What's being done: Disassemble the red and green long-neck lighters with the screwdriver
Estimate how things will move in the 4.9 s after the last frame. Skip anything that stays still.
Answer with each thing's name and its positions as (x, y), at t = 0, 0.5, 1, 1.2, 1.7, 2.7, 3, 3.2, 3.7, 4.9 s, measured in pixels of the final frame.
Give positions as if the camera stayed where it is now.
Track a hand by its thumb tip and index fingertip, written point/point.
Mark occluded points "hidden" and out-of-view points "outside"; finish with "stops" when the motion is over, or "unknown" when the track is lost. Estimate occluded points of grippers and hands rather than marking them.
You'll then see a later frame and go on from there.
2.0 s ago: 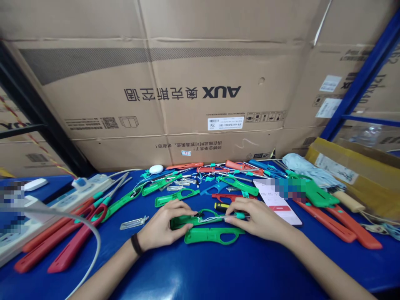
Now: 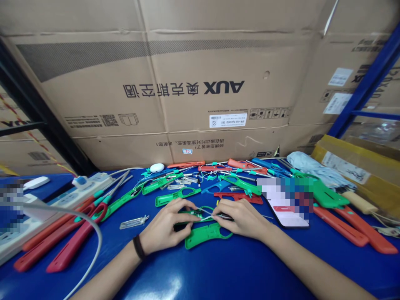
green lighter casing half: (207, 233) (207, 233) (207, 233) (207, 233) (210, 245) (226, 260) (236, 260) (241, 261) (252, 264) (196, 238)
left hand: (190, 223)/(203, 222) (190, 223)/(203, 223) (189, 224)/(204, 223) (189, 223)/(203, 224) (189, 224)/(203, 223) (196, 223)/(203, 224) (199, 225)/(203, 223) (200, 223)/(203, 223) (198, 223)/(203, 224) (190, 235)/(188, 243)
right hand: (216, 217)/(214, 217) (218, 220)/(213, 220) (218, 221)/(213, 221) (221, 223)/(214, 223) (220, 224)/(215, 224) (231, 226)/(223, 215) (233, 226)/(232, 223) (230, 222)/(230, 221) (229, 221)/(226, 220) (223, 216)/(222, 218)

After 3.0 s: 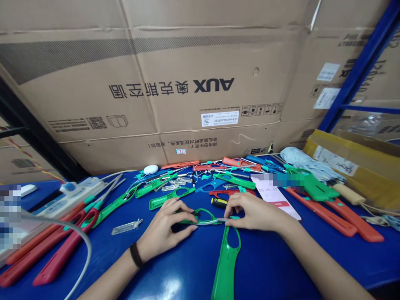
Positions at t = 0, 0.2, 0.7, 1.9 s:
opened green long-neck lighter with wires: (202, 219) (203, 218) (202, 219) (194, 217)
green lighter casing half: (226, 261) (230, 262) (241, 264) (180, 241)
left hand: (194, 226)/(198, 224) (194, 224)/(198, 224) (193, 224)/(197, 225) (184, 237)/(182, 245)
right hand: (227, 225)/(227, 222) (225, 221)/(224, 220) (224, 220)/(221, 220) (218, 216)/(217, 217)

